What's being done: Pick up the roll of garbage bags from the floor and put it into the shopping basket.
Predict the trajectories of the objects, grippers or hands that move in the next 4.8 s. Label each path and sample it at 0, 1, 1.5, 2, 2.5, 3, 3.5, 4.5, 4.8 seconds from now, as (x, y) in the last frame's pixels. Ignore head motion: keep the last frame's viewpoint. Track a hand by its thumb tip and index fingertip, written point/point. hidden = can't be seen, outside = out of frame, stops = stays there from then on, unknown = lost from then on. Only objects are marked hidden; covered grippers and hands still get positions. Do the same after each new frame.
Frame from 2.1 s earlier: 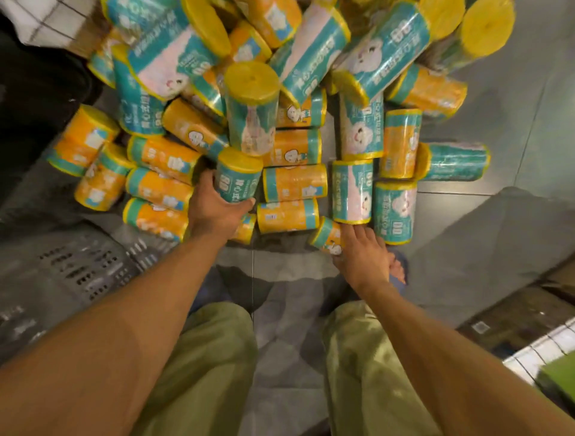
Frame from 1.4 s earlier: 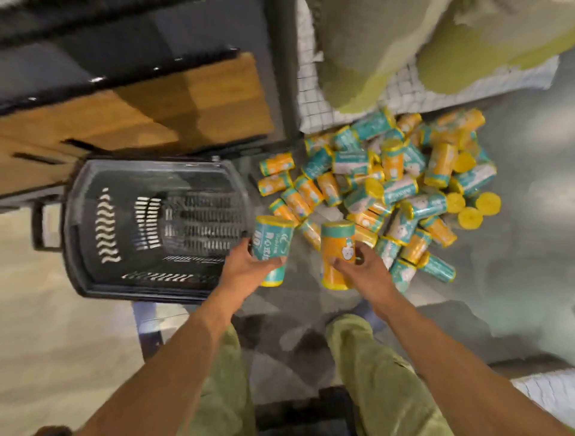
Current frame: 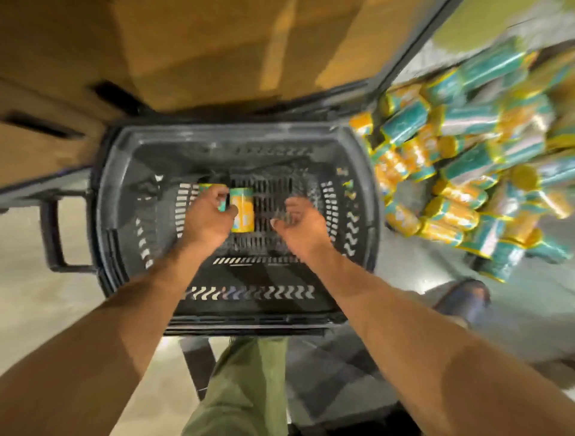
orange garbage bag roll: (393, 221) (393, 221) (404, 222) (437, 255) (255, 229) (268, 210) stops
teal garbage bag roll: (485, 236) (485, 236) (487, 234) (502, 247) (302, 212) (293, 203) stops
orange garbage bag roll: (402, 218) (402, 218) (402, 218) (402, 218) (402, 218) (402, 218) (402, 218) (394, 213) (471, 248)
orange garbage bag roll: (441, 233) (441, 233) (441, 233) (441, 233) (441, 233) (441, 233) (441, 233) (447, 241) (489, 252)
left hand: (230, 207)/(227, 194) (411, 242)/(410, 215) (412, 238)/(411, 219) (498, 266)/(462, 241) (268, 226)/(262, 224) (259, 219)/(254, 207) (402, 236)/(386, 198) (411, 234)/(388, 220) (484, 288)/(465, 235)
right hand: (281, 223)/(285, 211) (477, 245)/(493, 243) (477, 241)/(498, 240) (497, 265)/(522, 240) (291, 223)/(316, 212) (295, 215)/(309, 202) (456, 252)/(464, 230) (442, 253)/(454, 241) (489, 247)/(498, 236)

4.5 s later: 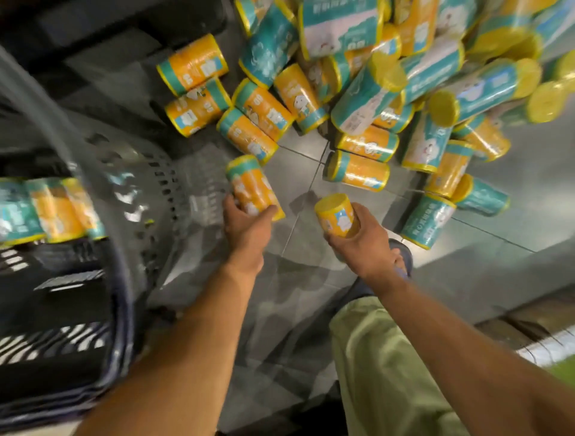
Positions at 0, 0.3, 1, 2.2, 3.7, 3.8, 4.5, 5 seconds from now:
orange garbage bag roll: (254, 187) (170, 308) outside (10, 260) (29, 257) stops
orange garbage bag roll: (336, 216) (309, 263) (67, 267) (70, 246) (66, 243) stops
orange garbage bag roll: (247, 135) (247, 135) (247, 135) (247, 135) (247, 135) (247, 135) (283, 196) outside
orange garbage bag roll: (358, 171) (358, 171) (358, 171) (358, 171) (358, 171) (358, 171) (360, 203) outside
left hand: (280, 214)/(251, 197) (229, 372)/(177, 262) outside (34, 283)/(18, 266) (285, 194)/(251, 170) (292, 174)/(262, 159) (305, 218)/(269, 180) outside
right hand: (326, 235)/(343, 216) (288, 258)/(317, 230) (26, 266)/(87, 250) (64, 255)/(87, 238) (354, 199)/(372, 170) (356, 188)/(369, 161) (351, 220)/(372, 192) outside

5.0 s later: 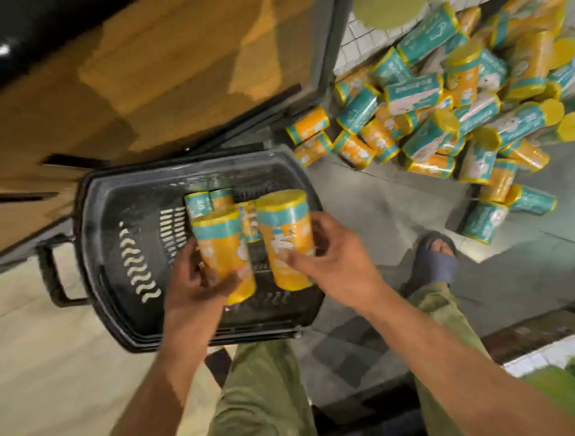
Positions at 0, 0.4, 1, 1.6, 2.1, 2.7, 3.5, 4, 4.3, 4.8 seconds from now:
orange garbage bag roll: (224, 254) (238, 262) (250, 260) (254, 243) (252, 241) (251, 248) stops
orange garbage bag roll: (287, 239) (275, 257) (283, 257) (276, 242) stops
orange garbage bag roll: (313, 149) (313, 149) (313, 149) (313, 149) (313, 149) (313, 149) (308, 150) (352, 197) (398, 224) (202, 243)
orange garbage bag roll: (354, 149) (354, 149) (354, 149) (354, 149) (354, 149) (354, 149) (344, 147) (384, 188) (441, 231) (252, 224)
left hand: (245, 273)/(213, 242) (250, 262)/(237, 259) (256, 254)/(248, 257) (261, 245)/(249, 244) (259, 248)/(243, 241) (292, 231)/(271, 208) (318, 168)/(300, 148) (372, 200)/(359, 206) (426, 228)/(403, 220) (205, 249)/(194, 246)
right hand: (272, 253)/(288, 228) (264, 256)/(278, 246) (273, 252)/(291, 243) (265, 246)/(284, 230) (267, 239)/(283, 231) (354, 204)/(360, 183) (352, 165)/(358, 144) (391, 193)/(395, 182) (449, 237)/(444, 213) (233, 235)/(248, 215)

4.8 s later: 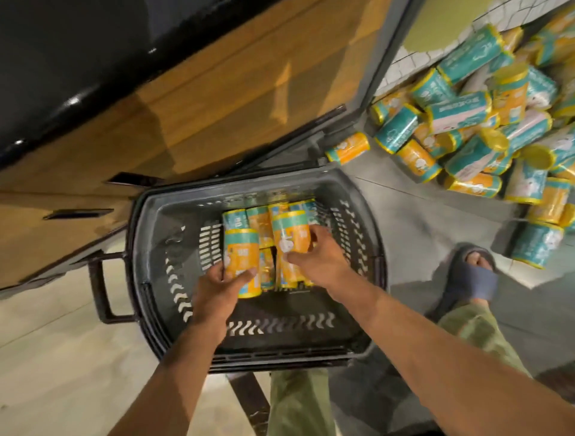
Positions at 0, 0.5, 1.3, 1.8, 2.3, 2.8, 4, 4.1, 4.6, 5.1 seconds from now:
orange garbage bag roll: (243, 262) (243, 243) stops
orange garbage bag roll: (293, 243) (264, 230) stops
orange garbage bag roll: (348, 148) (348, 148) (356, 148) (362, 168) (462, 208) (259, 261) (290, 225) stops
orange garbage bag roll: (419, 160) (419, 160) (416, 159) (400, 168) (493, 228) (305, 246) hidden hidden hidden hidden
teal garbage bag roll: (458, 112) (458, 112) (458, 112) (458, 112) (458, 112) (458, 112) (458, 112) (458, 112) (464, 111) (424, 176)
teal garbage bag roll: (476, 154) (476, 154) (476, 154) (476, 154) (476, 154) (476, 154) (476, 154) (476, 154) (479, 155) (522, 206)
left hand: (253, 269)/(241, 265) (276, 259)/(259, 233) (370, 170)/(349, 147) (370, 179)/(355, 169) (497, 221)/(457, 196) (276, 256)/(260, 257) (487, 180)/(462, 151) (481, 168)/(461, 138) (455, 132)/(451, 101) (442, 197)/(409, 171)
right hand: (282, 255)/(296, 234) (320, 228)/(327, 202) (417, 181)/(431, 158) (404, 181)/(418, 167) (489, 235)/(502, 215) (299, 252)/(315, 241) (526, 182)/(546, 164) (509, 169)/(528, 154) (465, 167)/(483, 149) (502, 220)/(508, 199)

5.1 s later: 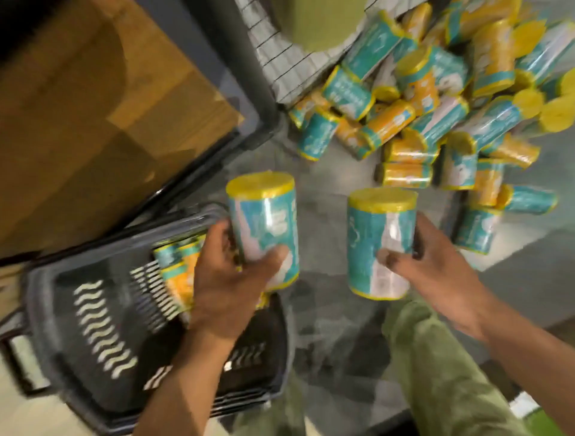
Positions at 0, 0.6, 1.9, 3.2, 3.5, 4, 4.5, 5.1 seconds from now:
teal garbage bag roll: (264, 231) (162, 334) (172, 314) stops
teal garbage bag roll: (381, 243) (216, 312) hidden hidden (200, 304) stops
teal garbage bag roll: (318, 134) (318, 134) (318, 134) (337, 164) (331, 209) (194, 322) (218, 310) (221, 316)
teal garbage bag roll: (477, 229) (477, 229) (477, 229) (451, 232) (386, 245) (232, 305) (238, 300) (246, 299)
left hand: (284, 253)/(255, 223) (169, 332)/(167, 330) (218, 324)/(202, 297) (353, 168)/(333, 153) (336, 227)/(306, 198) (198, 330)/(178, 317) (208, 335)/(197, 316) (398, 202)/(375, 171)
right hand: (369, 256)/(379, 228) (194, 319)/(220, 300) (267, 275)/(273, 254) (443, 231)/(466, 224) (368, 268)/(384, 237) (202, 322)/(234, 298) (229, 327)/(235, 308) (440, 214)/(456, 190)

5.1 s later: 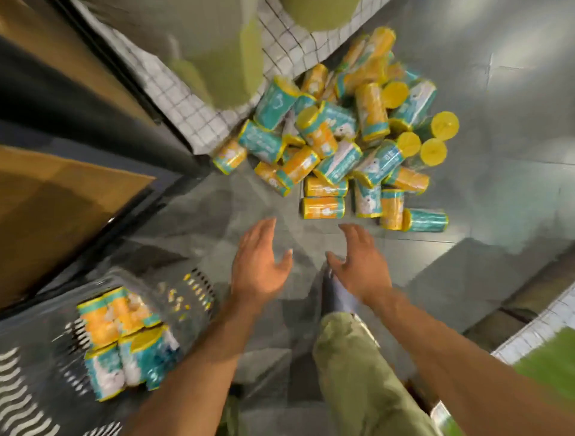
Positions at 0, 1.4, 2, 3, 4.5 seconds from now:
orange garbage bag roll: (299, 166) (98, 380) (23, 367) stops
teal garbage bag roll: (340, 162) (162, 389) (80, 340) hidden (63, 330)
orange garbage bag roll: (317, 131) (317, 131) (317, 131) (317, 131) (72, 368)
teal garbage bag roll: (378, 163) (378, 163) (378, 163) (378, 163) (117, 338)
left hand: (290, 246)/(272, 218) (115, 399)/(108, 372) (46, 371)/(35, 358) (317, 186)/(304, 171) (85, 358)/(66, 359)
right hand: (330, 251)/(344, 227) (146, 426)/(175, 375) (97, 349)/(123, 318) (374, 171)/(387, 178) (99, 352)/(137, 322)

